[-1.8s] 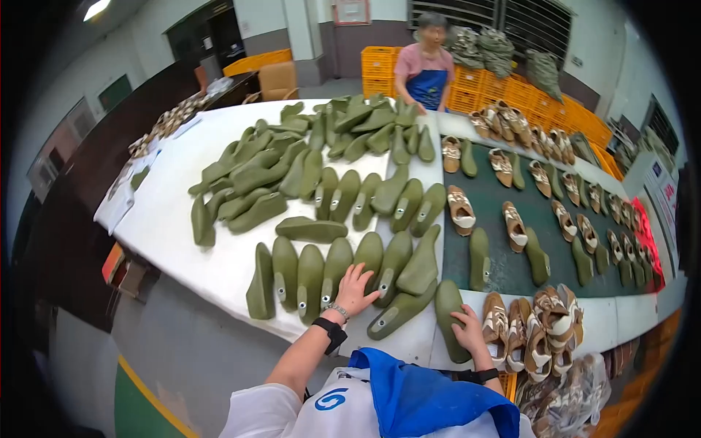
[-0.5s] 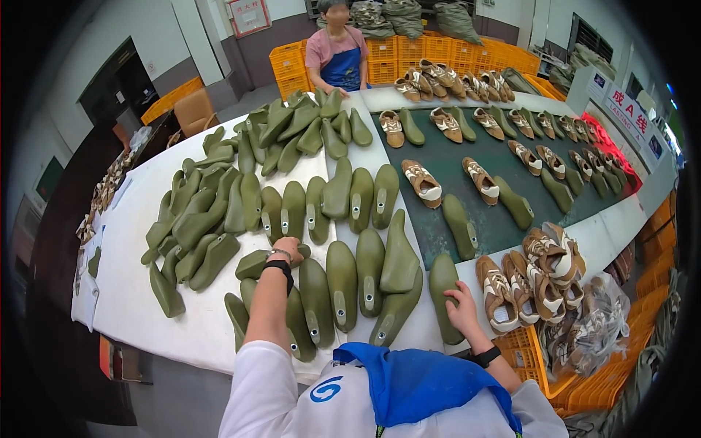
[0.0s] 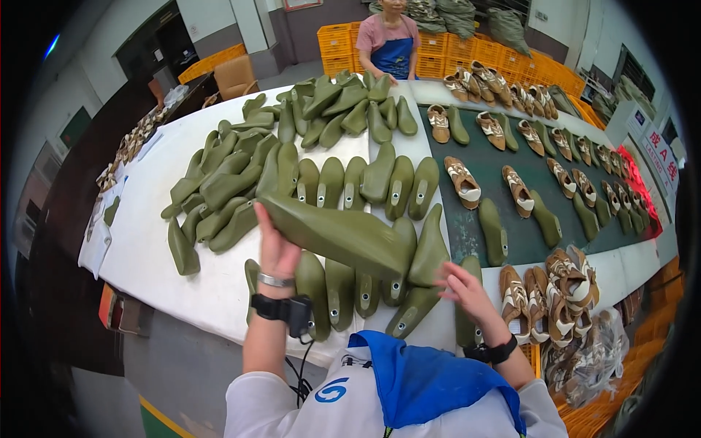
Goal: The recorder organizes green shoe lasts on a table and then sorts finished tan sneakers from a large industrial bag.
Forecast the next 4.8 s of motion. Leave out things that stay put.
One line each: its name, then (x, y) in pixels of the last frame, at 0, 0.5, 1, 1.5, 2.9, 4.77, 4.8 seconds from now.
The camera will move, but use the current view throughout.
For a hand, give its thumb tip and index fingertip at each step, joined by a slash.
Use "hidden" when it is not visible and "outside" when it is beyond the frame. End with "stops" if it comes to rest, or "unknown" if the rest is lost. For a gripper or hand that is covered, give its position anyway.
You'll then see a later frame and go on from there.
green shoe last: (334, 235) (417, 251) (386, 225) stops
green shoe last: (469, 301) (469, 301) (469, 301) (469, 301) (463, 279) (454, 264) (454, 265)
green shoe last: (253, 285) (253, 285) (265, 297) (266, 296) (266, 308) stops
green shoe last: (230, 186) (230, 186) (230, 186) (230, 186) (235, 188) (303, 152) (303, 152)
left hand: (259, 205)/(288, 198) (322, 273)/(318, 262) (271, 296)/(252, 288) (270, 298)/(252, 290) (205, 191)/(209, 203) (271, 138)/(275, 134) (274, 148)/(275, 146)
right hand: (449, 280)/(441, 267) (435, 270)/(433, 259) (419, 278)/(423, 256) (456, 297)/(462, 280) (479, 319)/(487, 300) (474, 301)/(486, 287) (474, 300)/(486, 287)

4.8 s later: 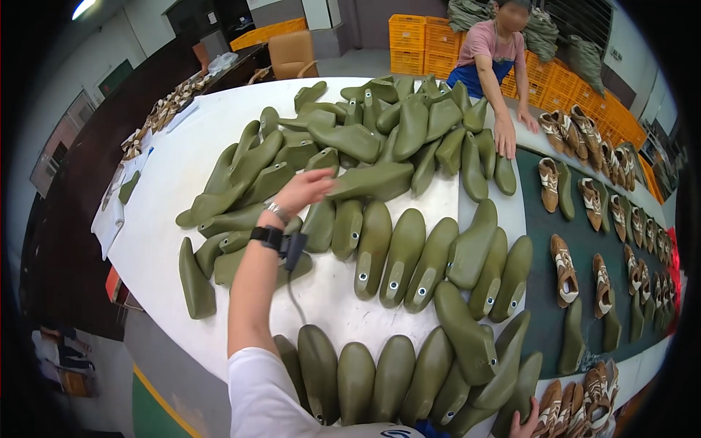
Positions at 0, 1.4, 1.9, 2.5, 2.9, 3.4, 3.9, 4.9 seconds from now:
green shoe last: (233, 220) (263, 232) (365, 149) (372, 156) stops
green shoe last: (239, 266) (239, 266) (239, 266) (279, 265) (281, 269) (408, 349) (371, 346) (371, 346)
green shoe last: (285, 272) (285, 272) (285, 272) (285, 272) (285, 272) (285, 272) (279, 304) (414, 359)
left hand: (329, 182)/(331, 174) (245, 246)/(241, 233) (318, 157)/(314, 135) (306, 309)/(313, 289) (294, 280)/(299, 272) (392, 310)/(392, 298) (297, 316)/(295, 303) (214, 285)/(216, 290)
right hand: (518, 411)/(534, 398) (517, 410)/(533, 394) (515, 410)/(531, 394) (516, 406)/(532, 391) (515, 405)/(531, 390) (516, 400)/(531, 384) unknown

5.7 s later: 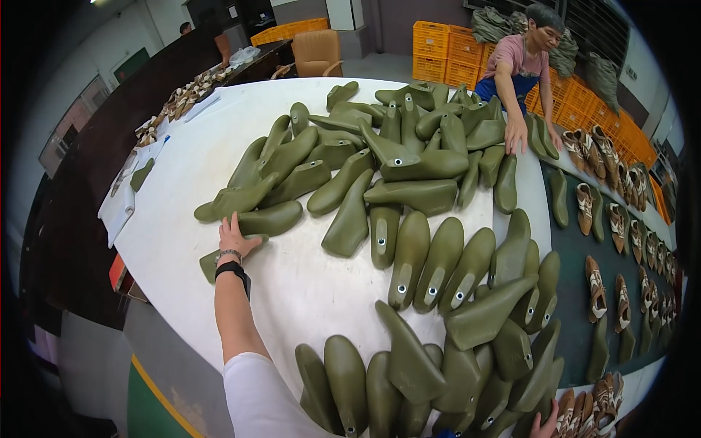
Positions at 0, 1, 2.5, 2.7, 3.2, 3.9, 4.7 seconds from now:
green shoe last: (548, 389) (546, 388) (544, 389) (547, 388) (550, 381) (552, 374) (554, 370)
green shoe last: (228, 258) (306, 286) stops
green shoe last: (248, 195) (231, 306) (404, 327) (404, 327) hidden hidden hidden
green shoe last: (340, 183) (340, 183) (326, 216) (358, 291) (362, 304) stops
green shoe last: (298, 182) (298, 182) (298, 182) (298, 182) (293, 191) (416, 319) (416, 319)
green shoe last: (288, 155) (288, 155) (288, 155) (288, 155) (288, 155) (284, 170) (442, 277)
green shoe last: (268, 219) (268, 219) (268, 219) (268, 219) (268, 219) (268, 219) (256, 233)
left hand: (255, 245)/(232, 214) (228, 291)/(210, 276) (313, 242)/(312, 248) (309, 266)/(319, 262) (306, 194)/(305, 186) (273, 182)/(257, 174) (276, 226)/(269, 209)

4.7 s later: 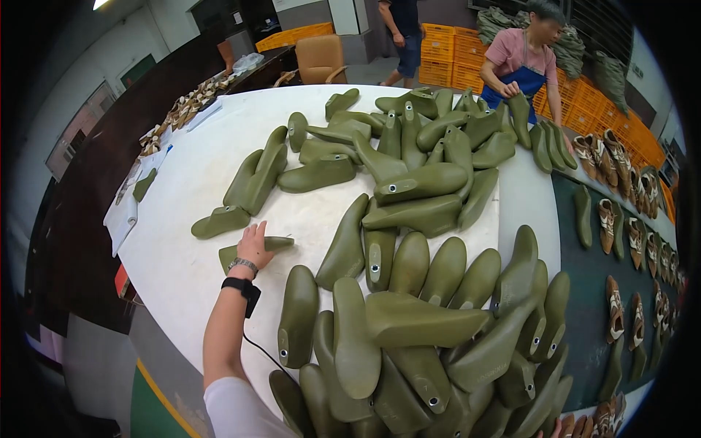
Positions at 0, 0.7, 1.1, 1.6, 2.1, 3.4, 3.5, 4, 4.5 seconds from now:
green shoe last: (560, 400) (549, 415) (551, 421) (542, 428) stops
green shoe last: (252, 252) (417, 366) (475, 403) (475, 403) (475, 403) hidden hidden hidden hidden
green shoe last: (264, 175) (264, 175) (264, 175) (264, 175) (264, 175) (272, 182) (279, 183) (273, 216) (262, 302)
green shoe last: (241, 181) (241, 181) (241, 181) (241, 181) (241, 181) (241, 181) (241, 181) (241, 181) (257, 175)
left hand: (272, 245)/(265, 228) (389, 382)/(421, 378) outside outside outside/(229, 425) (259, 211)/(260, 187) (275, 203)/(271, 179) (270, 234)/(271, 246) (258, 205)/(252, 178)
right hand: (542, 431)/(559, 417) (535, 433)/(560, 416) outside/(545, 430) outside (248, 433)/(242, 417) (250, 280)/(269, 286) (268, 260)/(288, 261) (264, 248)/(296, 228) (245, 340)/(277, 322)

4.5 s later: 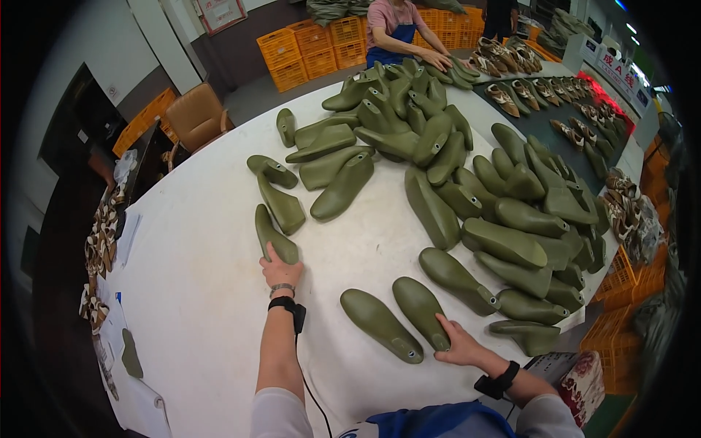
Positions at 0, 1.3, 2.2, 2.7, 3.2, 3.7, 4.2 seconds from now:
green shoe last: (381, 325) (381, 325) (379, 325) (415, 372) (524, 383) (628, 265) (626, 167)
green shoe last: (422, 312) (421, 317) (414, 304) (444, 354) (518, 404) (604, 316) (622, 206)
green shoe last: (275, 234) (276, 202) (363, 363) (371, 384) (464, 404) (584, 308) (597, 253)
left hand: (296, 263)/(266, 245) (269, 237)/(256, 224) (381, 372)/(347, 350) (360, 393)/(349, 366) (439, 423)/(441, 392) (569, 331)/(559, 293) (591, 281)/(570, 250)
right hand: (435, 356)/(438, 316) (428, 366)/(435, 326) (391, 339)/(409, 323) (426, 374)/(441, 360) (524, 378)/(508, 382) (621, 284)/(604, 288) (629, 180)/(620, 188)

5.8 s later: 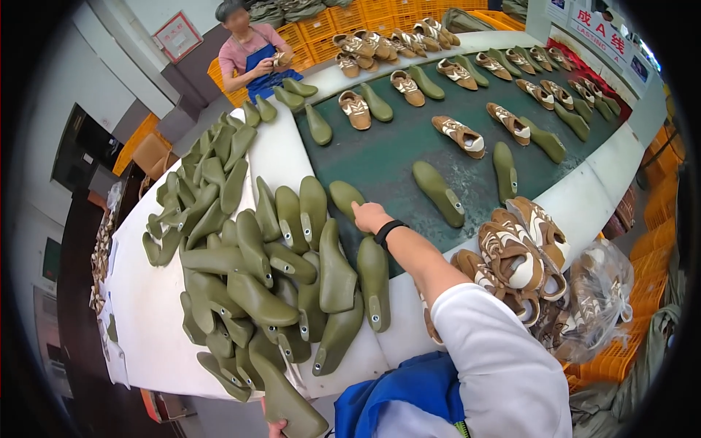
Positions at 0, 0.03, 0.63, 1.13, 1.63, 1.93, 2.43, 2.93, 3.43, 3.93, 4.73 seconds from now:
green shoe last: (350, 204) (350, 204) (364, 229) stops
green shoe last: (287, 396) (287, 397) (282, 381) (236, 300) (246, 309) (247, 322) stops
green shoe last: (335, 268) (335, 268) (335, 268) (335, 268) (335, 268) (335, 268) (335, 268) (332, 264) (326, 294) (322, 317) (327, 325)
tan and white sneaker: (432, 318) (432, 318) (432, 318) (436, 306) (402, 249) (391, 197) (389, 162) stops
tan and white sneaker: hidden hidden (502, 271) (502, 271) (502, 271) (502, 271) (502, 271) (502, 271) (502, 271) (502, 271) (470, 266)
left hand: (281, 421)/(278, 408) (282, 422)/(279, 409) (277, 412)/(260, 379) (251, 322)/(239, 304) (259, 338)/(236, 322) (262, 360)/(233, 353) (278, 368)/(253, 360) (343, 288)/(320, 258) (320, 292)/(317, 281) (330, 355)/(307, 331) (328, 362)/(313, 339)
right hand: (360, 219)/(356, 207) (362, 220)/(357, 208) (386, 282)/(381, 267) (447, 348)/(444, 330) (418, 279)/(418, 267) (398, 212)/(397, 205) (381, 214)/(376, 202) (366, 311)/(368, 280) (378, 307)/(382, 277) (408, 328)/(404, 304) (493, 315)/(499, 299)

